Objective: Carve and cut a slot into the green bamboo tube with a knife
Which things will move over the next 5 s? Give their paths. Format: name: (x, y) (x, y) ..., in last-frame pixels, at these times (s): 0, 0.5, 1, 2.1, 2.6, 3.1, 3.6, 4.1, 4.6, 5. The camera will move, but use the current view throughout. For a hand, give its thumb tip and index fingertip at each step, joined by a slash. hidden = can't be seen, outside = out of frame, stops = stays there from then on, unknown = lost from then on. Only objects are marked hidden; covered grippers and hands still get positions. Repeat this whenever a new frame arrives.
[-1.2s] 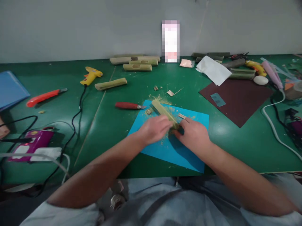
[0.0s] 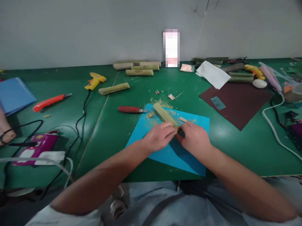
small dark sandpaper piece: (173, 132) (163, 118) (156, 109) (152, 107) (150, 106) (159, 116) (159, 114) (156, 113) (166, 125) (162, 119)
left hand: (172, 124)/(172, 127) (168, 118)/(169, 120) (166, 115)/(166, 119) (160, 107)/(160, 111) (157, 104)/(158, 107) (162, 113)/(165, 113) (165, 114)/(167, 115) (165, 115)/(166, 117) (170, 121)/(173, 122) (167, 117)/(168, 118)

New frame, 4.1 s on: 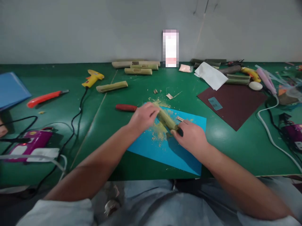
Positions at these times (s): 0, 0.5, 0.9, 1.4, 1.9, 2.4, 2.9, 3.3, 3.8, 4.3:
small dark sandpaper piece: (153, 114) (163, 126) (160, 120) (157, 117) (166, 130) (162, 123) (164, 128) (167, 131) (164, 128) (155, 115)
left hand: (162, 116)/(163, 118) (167, 122)/(170, 122) (164, 118)/(165, 119) (162, 116)/(164, 117) (168, 124)/(170, 126) (169, 125)/(172, 125) (170, 128)/(174, 128) (170, 131)/(175, 130) (167, 124)/(171, 124) (162, 116)/(165, 116)

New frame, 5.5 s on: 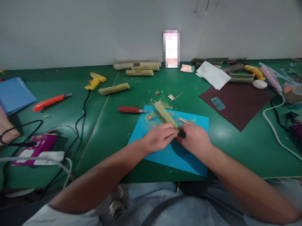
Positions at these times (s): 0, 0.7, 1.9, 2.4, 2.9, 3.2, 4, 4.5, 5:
small dark sandpaper piece: (171, 135) (170, 134) (171, 134) (166, 129) (170, 134) (167, 129) (147, 109) stops
left hand: (175, 132)/(179, 132) (172, 132)/(177, 130) (173, 130)/(177, 130) (171, 127)/(175, 126) (171, 128)/(176, 127) (169, 122)/(172, 121) (155, 107)/(157, 105) stops

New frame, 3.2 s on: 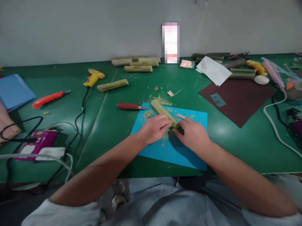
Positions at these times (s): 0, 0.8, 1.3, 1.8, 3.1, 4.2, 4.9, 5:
small dark sandpaper piece: (165, 126) (146, 105) (146, 104) (146, 103) (162, 118) (156, 112) (160, 116) (149, 107)
left hand: (167, 119)/(171, 117) (153, 103)/(155, 101) (153, 102)/(155, 104) (153, 101)/(155, 102) (161, 111)/(164, 112) (162, 114)/(165, 114) (163, 114)/(165, 115) (159, 110)/(160, 111)

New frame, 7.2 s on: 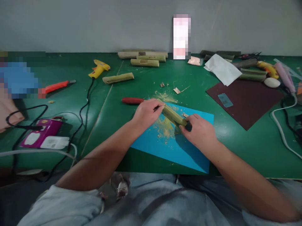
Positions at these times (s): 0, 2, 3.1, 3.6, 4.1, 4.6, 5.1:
small dark sandpaper piece: (157, 108) hidden (171, 125) (173, 125) (173, 125) (164, 115) (172, 124)

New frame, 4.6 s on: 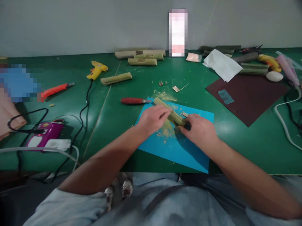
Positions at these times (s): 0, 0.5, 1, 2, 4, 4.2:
small dark sandpaper piece: (164, 114) (172, 123) (167, 115) (154, 104) (174, 123) (175, 124)
left hand: (171, 114)/(173, 114) (176, 121)/(178, 119) (171, 116)/(174, 115) (164, 107)/(166, 108) (174, 118)/(175, 120) (174, 117)/(176, 118)

